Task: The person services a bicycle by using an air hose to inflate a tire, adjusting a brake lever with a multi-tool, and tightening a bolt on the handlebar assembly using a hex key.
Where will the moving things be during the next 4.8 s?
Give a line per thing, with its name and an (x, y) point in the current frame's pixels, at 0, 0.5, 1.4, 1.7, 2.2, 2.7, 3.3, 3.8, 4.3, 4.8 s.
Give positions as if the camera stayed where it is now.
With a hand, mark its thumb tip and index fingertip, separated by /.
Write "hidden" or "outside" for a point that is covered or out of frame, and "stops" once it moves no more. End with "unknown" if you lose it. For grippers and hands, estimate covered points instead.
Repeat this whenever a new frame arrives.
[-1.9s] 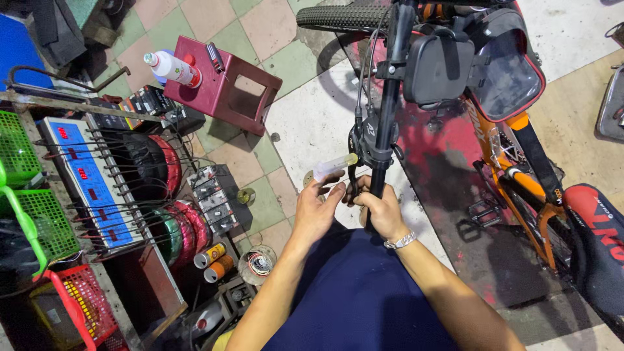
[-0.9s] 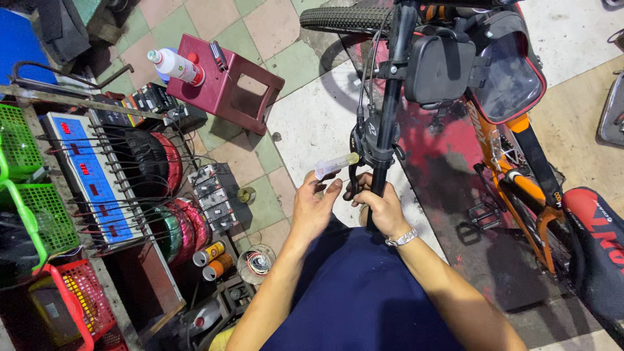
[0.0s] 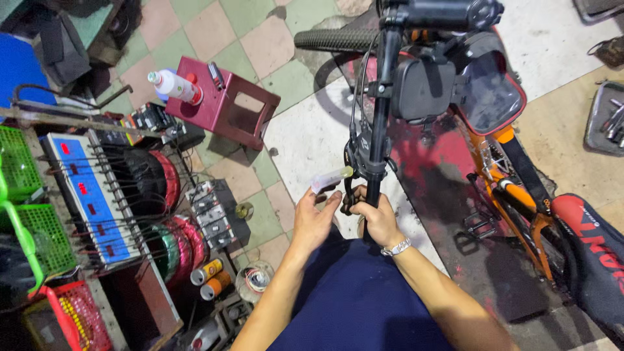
clear plastic syringe: (331, 178) (320, 163) stops
orange bicycle with black handlebar: (460, 122) (473, 93) (459, 26) (461, 26) (465, 20) (463, 21) (463, 20) (460, 26) (441, 48) (437, 56)
left hand: (339, 196)/(334, 182) (317, 197)/(307, 196) (451, 148)/(457, 132) (469, 136)/(464, 119) (468, 140)/(461, 121) (488, 139)/(464, 123) (491, 137)/(466, 120) (498, 134)/(470, 116) (380, 185)/(365, 199) (373, 197)/(326, 180)
right hand: (354, 206)/(348, 204) (449, 160)/(443, 157) outside outside outside outside outside outside outside (488, 85)/(497, 60)

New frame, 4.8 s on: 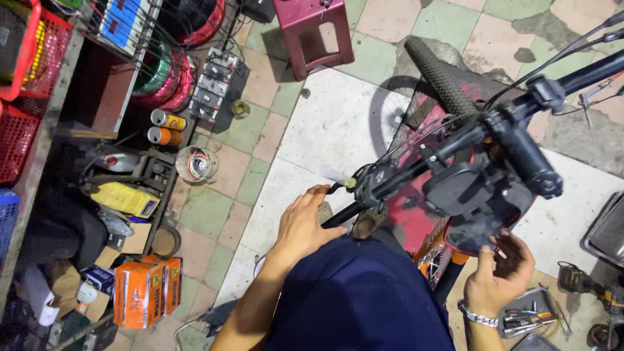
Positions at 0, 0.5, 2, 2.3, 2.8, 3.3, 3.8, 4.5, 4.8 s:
orange bicycle with black handlebar: (483, 195) (478, 195) (481, 189) (480, 190) (475, 197) (451, 242) (453, 248) (446, 237) (445, 256)
left hand: (342, 231)/(326, 186) (341, 228)/(326, 193) (342, 229)/(317, 187) (342, 229)/(316, 184) (335, 232)/(314, 181) (306, 208)/(312, 184) (312, 207)/(319, 182) (322, 206)/(332, 178) (310, 176)/(317, 162)
right hand: (486, 245)/(509, 238) (453, 238)/(461, 230) (437, 231)/(436, 226) (432, 232)/(431, 226) (340, 229)/(341, 201) (333, 223)/(330, 216) (330, 223)/(331, 210) (362, 245)/(349, 215) (372, 243)/(366, 239)

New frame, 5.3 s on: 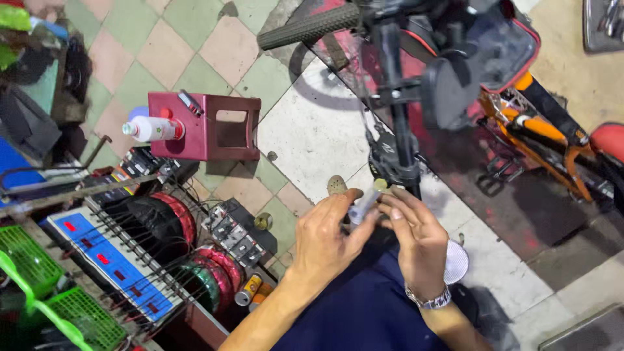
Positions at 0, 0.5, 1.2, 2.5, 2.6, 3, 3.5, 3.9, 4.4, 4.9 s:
left hand: (374, 211)/(361, 189) (362, 208)/(351, 202) (363, 213)/(352, 205) (381, 203)/(377, 181) (381, 203)/(376, 180) (378, 204)/(374, 182) (378, 202)/(376, 184) (378, 202)/(373, 186) (379, 203)/(375, 186) (382, 203)/(371, 190)
right hand: (395, 209)/(395, 187) (380, 223)/(384, 190) (373, 230)/(379, 194) (377, 244)/(384, 197) (378, 244)/(385, 197) (377, 246)/(385, 197) stops

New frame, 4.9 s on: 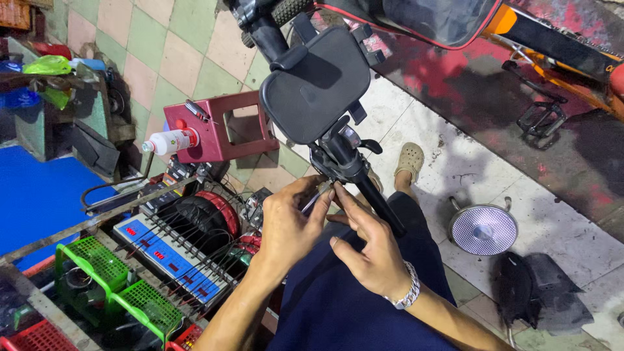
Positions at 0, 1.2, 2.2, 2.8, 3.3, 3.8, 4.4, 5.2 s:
clear plastic syringe: (316, 199) (308, 202) (138, 183) (152, 149) (159, 146) (133, 146) stops
left hand: (329, 194)/(321, 181) (318, 201)/(303, 198) (140, 174)/(136, 173) (153, 146)/(150, 147) (163, 149)/(159, 140) (123, 138)/(114, 129) (241, 204)/(244, 196) (266, 176)/(263, 175)
right hand: (334, 241)/(337, 183) (329, 246)/(330, 189) (154, 179)/(153, 162) (151, 152)/(160, 141) (151, 143)/(165, 135) (170, 128)/(168, 136) (280, 211)/(294, 204) (322, 210)/(338, 195)

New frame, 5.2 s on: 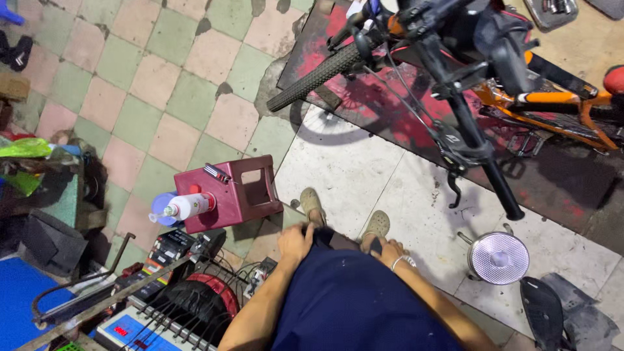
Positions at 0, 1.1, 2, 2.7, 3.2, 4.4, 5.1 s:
red and grey folding hex key multi-tool: (217, 173) (219, 174) (364, 194) (521, 188) (512, 183) (504, 186) (502, 186)
orange bicycle with black handlebar: (492, 83) (492, 83) (492, 83) (472, 69) (467, 70) (472, 70) (477, 71)
small dark bleed screw: hidden (217, 193) (260, 180) (428, 176) (434, 161) (445, 161) (449, 159)
left hand: (312, 225)/(304, 227) (218, 180)/(215, 183) (257, 178)/(257, 177) (429, 181)/(422, 171) (433, 168)/(427, 158) (442, 165)/(436, 158) (445, 163)/(441, 158)
right hand: (369, 253)/(379, 237) (212, 175)/(217, 157) (339, 202)/(341, 190) (505, 199)/(498, 179) (499, 196)/(493, 177) (495, 199)/(488, 179) (492, 199)/(485, 180)

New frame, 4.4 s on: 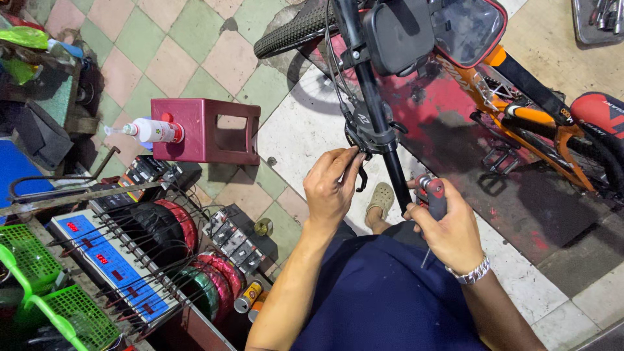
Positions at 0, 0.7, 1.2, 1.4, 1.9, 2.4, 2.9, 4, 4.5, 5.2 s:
red and grey folding hex key multi-tool: (434, 198) (432, 197) (432, 196) (433, 195) (432, 194) (438, 193) (372, 205) (315, 216) (346, 218) (322, 188)
left hand: (361, 156)/(355, 147) (363, 155)/(357, 148) (360, 159)/(355, 149) (362, 157)/(353, 150) (364, 159)/(361, 145) (361, 164)/(369, 151) (357, 226)/(351, 183) (335, 164)/(330, 179) (313, 186)/(319, 178) (320, 206)/(309, 191)
right hand: (410, 207)/(412, 185) (408, 206)/(409, 185) (407, 205)/(411, 184) (409, 207)/(412, 186) (408, 205)/(411, 185) (416, 195)/(421, 181) (394, 195)/(379, 189) (362, 215)/(353, 205) (355, 236)/(330, 217) (338, 172)/(312, 173)

